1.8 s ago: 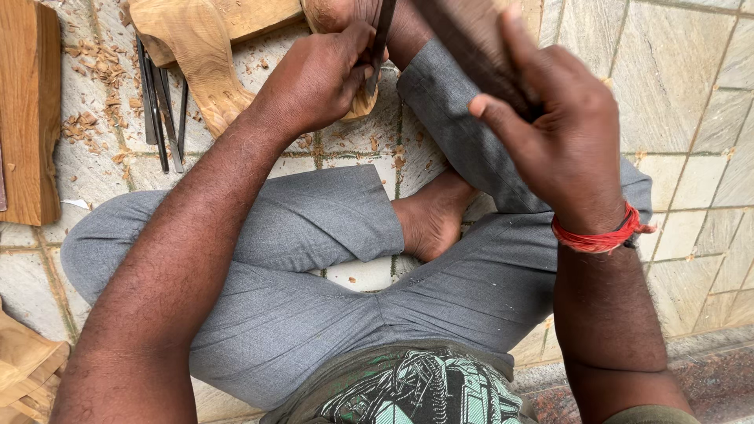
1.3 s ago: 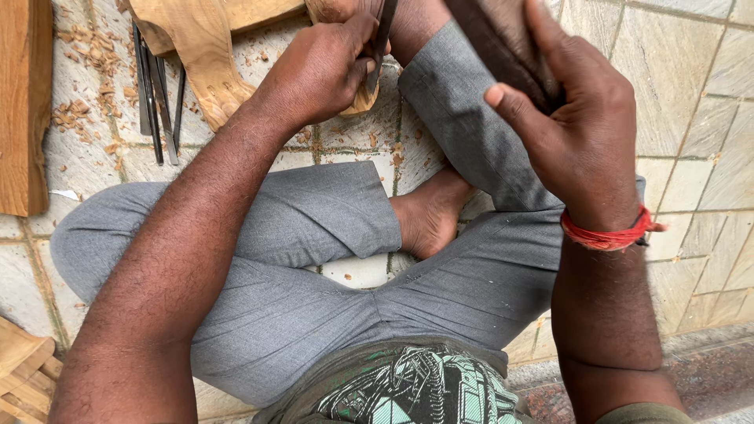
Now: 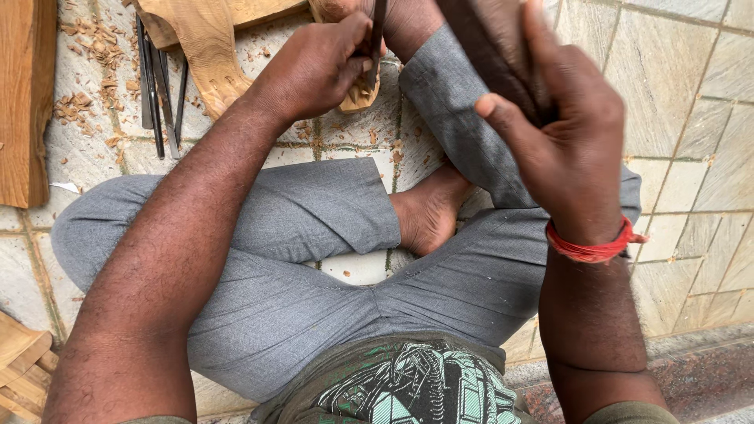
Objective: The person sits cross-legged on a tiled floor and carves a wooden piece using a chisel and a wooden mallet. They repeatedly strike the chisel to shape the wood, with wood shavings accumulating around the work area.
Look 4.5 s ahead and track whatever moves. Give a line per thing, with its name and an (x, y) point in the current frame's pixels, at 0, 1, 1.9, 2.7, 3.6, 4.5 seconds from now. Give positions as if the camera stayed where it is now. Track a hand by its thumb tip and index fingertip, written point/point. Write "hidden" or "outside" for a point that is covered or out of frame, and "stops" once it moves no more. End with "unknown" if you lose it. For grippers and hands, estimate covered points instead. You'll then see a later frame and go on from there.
dark wooden mallet: (492, 45) (444, 50) (446, 55) (549, 74) (564, 80) (429, 82)
flat metal chisel: (377, 33) (374, 60) (380, 54) (363, 113) (377, 54) hidden
left hand: (365, 62)/(362, 43) (367, 66)/(365, 49) (367, 78)/(366, 55) (355, 112)/(365, 109) (363, 75)/(362, 64) (358, 77)/(403, 64)
right hand: (483, 110)/(534, 17) (450, 128)/(494, 37) (446, 134)/(499, 61) (519, 140)/(570, 83) (531, 122)/(583, 74) (424, 166)/(484, 117)

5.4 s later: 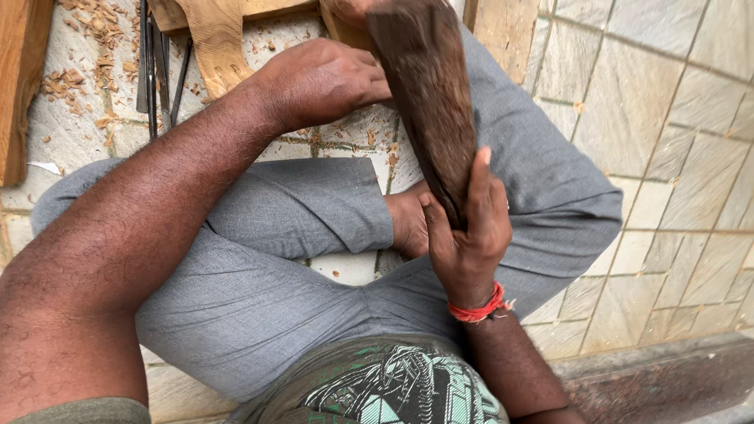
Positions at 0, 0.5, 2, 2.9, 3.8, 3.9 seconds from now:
dark wooden mallet: (434, 118) (549, 125) (363, 194) (589, 242) (601, 224) (603, 229)
flat metal chisel: hidden (369, 77) (319, 124) (350, 74) (376, 107) (353, 97)
small carved wooden paw leg: (348, 26) (348, 26) (348, 26) (376, 41) (398, 121) (376, 139)
left hand: (373, 87)/(401, 88) (354, 82)/(366, 74) (329, 120)/(327, 107) (325, 26)/(383, 41) (382, 142)/(345, 128) (370, 86)/(345, 120)
right hand: (427, 192)/(487, 147) (516, 172)/(555, 129) (385, 231)/(377, 190) (565, 277)/(562, 248) (581, 246)/(578, 214) (584, 248)/(577, 223)

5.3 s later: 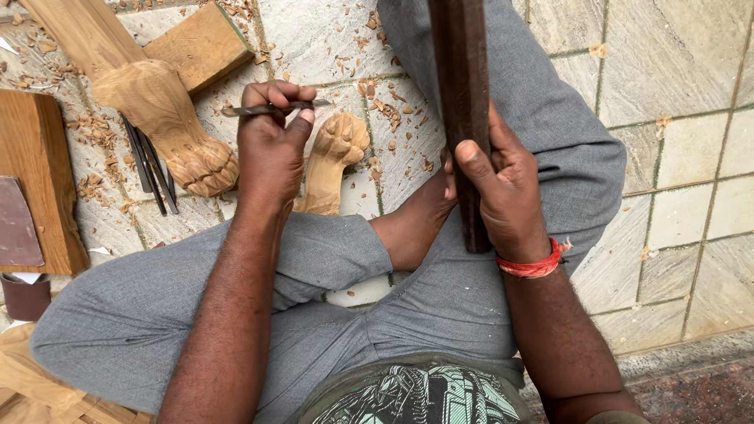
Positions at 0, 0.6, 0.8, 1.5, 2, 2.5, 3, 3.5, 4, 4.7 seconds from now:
dark wooden mallet: (465, 100) (451, 104) (430, 99) (344, 66) (383, 67) (367, 75) (385, 74) (396, 67) (394, 74) (454, 112)
flat metal chisel: (277, 108) (287, 98) (288, 95) (300, 91) (302, 85) (308, 102) (301, 82) (305, 80) (308, 78) (358, 104)
left hand: (311, 115)/(289, 103) (312, 106)/(301, 94) (314, 102)/(304, 91) (321, 104)/(309, 89) (323, 106)/(313, 91) (323, 107)/(313, 90) (321, 106)/(314, 91) (323, 106)/(316, 90) (324, 104)/(319, 90) (299, 81)/(319, 55)
right hand: (459, 143)/(468, 88) (437, 150)/(466, 87) (423, 171)/(455, 81) (366, 118)/(352, 30) (376, 105)/(382, 46) (385, 116)/(384, 61) (376, 111)/(380, 54) (379, 100)/(391, 59) (392, 109)/(390, 47) (447, 157)/(467, 103)

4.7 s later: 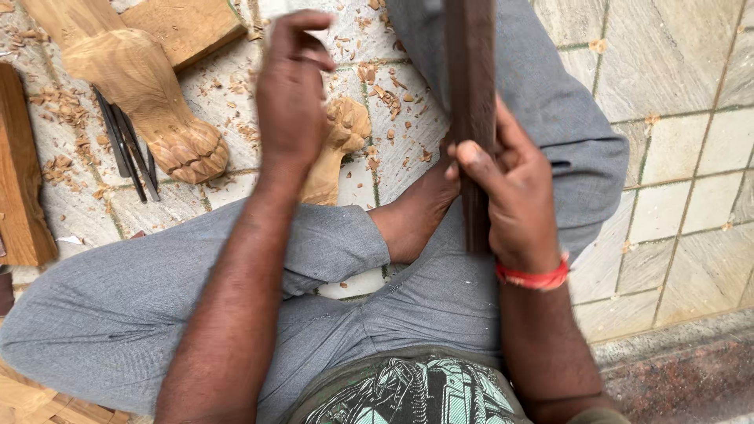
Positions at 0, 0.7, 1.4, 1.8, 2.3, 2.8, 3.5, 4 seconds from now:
dark wooden mallet: (474, 100) (534, 125) (487, 126) (510, 119) (490, 120) (410, 91) (387, 71) (420, 79)
flat metal chisel: (366, 85) (412, 112) (402, 102) (422, 77) (277, 80) (291, 71) (299, 82) (286, 75)
left hand: (304, 57)/(326, 29) (440, 105)/(429, 118) (444, 94)/(425, 97) (441, 84)/(412, 84) (304, 84)/(292, 71) (317, 90)/(300, 67) (317, 90)/(293, 69) (328, 85)/(325, 73)
right hand: (466, 147)/(485, 91) (494, 182)/(502, 154) (457, 185)/(494, 132) (474, 175)/(508, 126) (459, 181)/(497, 132) (412, 156)/(450, 51) (392, 114)/(396, 44) (410, 125)/(435, 33)

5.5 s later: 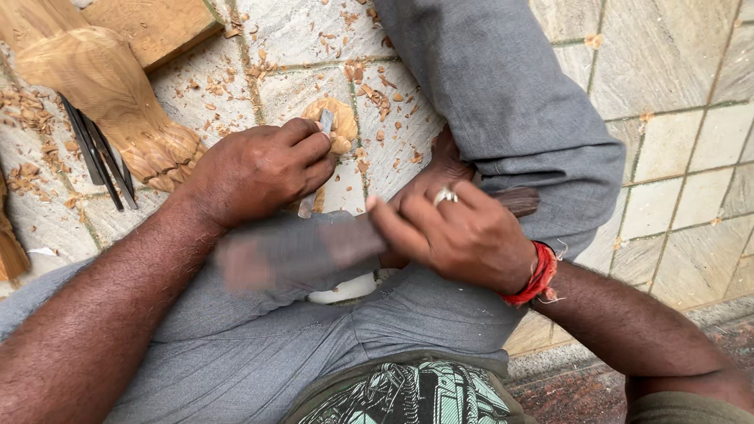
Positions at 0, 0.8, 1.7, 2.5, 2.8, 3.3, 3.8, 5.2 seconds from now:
dark wooden mallet: (371, 233) (374, 214) (363, 225) (328, 245) (337, 260) (357, 243) (368, 223) (383, 237)
flat metal chisel: (317, 163) (314, 154) (305, 125) (305, 152) (308, 149) (309, 149) (309, 140) (328, 168)
left hand: (310, 169)/(323, 153) (304, 169)/(324, 151) (292, 137)/(311, 128) (286, 167)/(299, 161) (286, 167)/(304, 160) (284, 166)/(311, 157) (288, 146)/(315, 142) (318, 188)/(326, 177)
right hand: (404, 220)/(378, 192) (408, 206)/(384, 177) (387, 209)/(376, 184) (362, 260)/(346, 211) (375, 280)/(363, 223) (384, 270)/(385, 208) (385, 257)/(386, 200) (406, 254)/(400, 212)

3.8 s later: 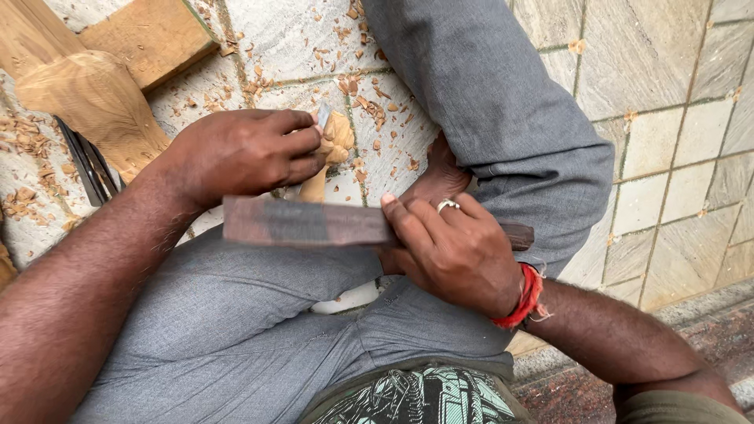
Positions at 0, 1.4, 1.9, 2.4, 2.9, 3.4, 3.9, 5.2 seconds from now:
dark wooden mallet: (371, 226) (386, 239) (397, 228) (395, 241) (381, 253) (375, 261) (377, 260) (364, 263)
flat metal chisel: (310, 147) (329, 174) (329, 169) (327, 172) (317, 171) (311, 157) (310, 176) (304, 168)
left hand: (289, 154)/(315, 149) (320, 194)/(327, 183) (318, 190)/(323, 179) (313, 189)/(326, 178) (303, 185)/(321, 173) (297, 170)/(321, 161) (295, 192)/(322, 178) (290, 174)/(319, 168)
right hand: (389, 259)/(388, 203) (409, 255)/(402, 215) (417, 234)/(403, 209) (419, 228)/(400, 208) (407, 235)/(393, 210) (399, 246)/(388, 225) (395, 245)/(378, 223) (390, 291)/(382, 228)

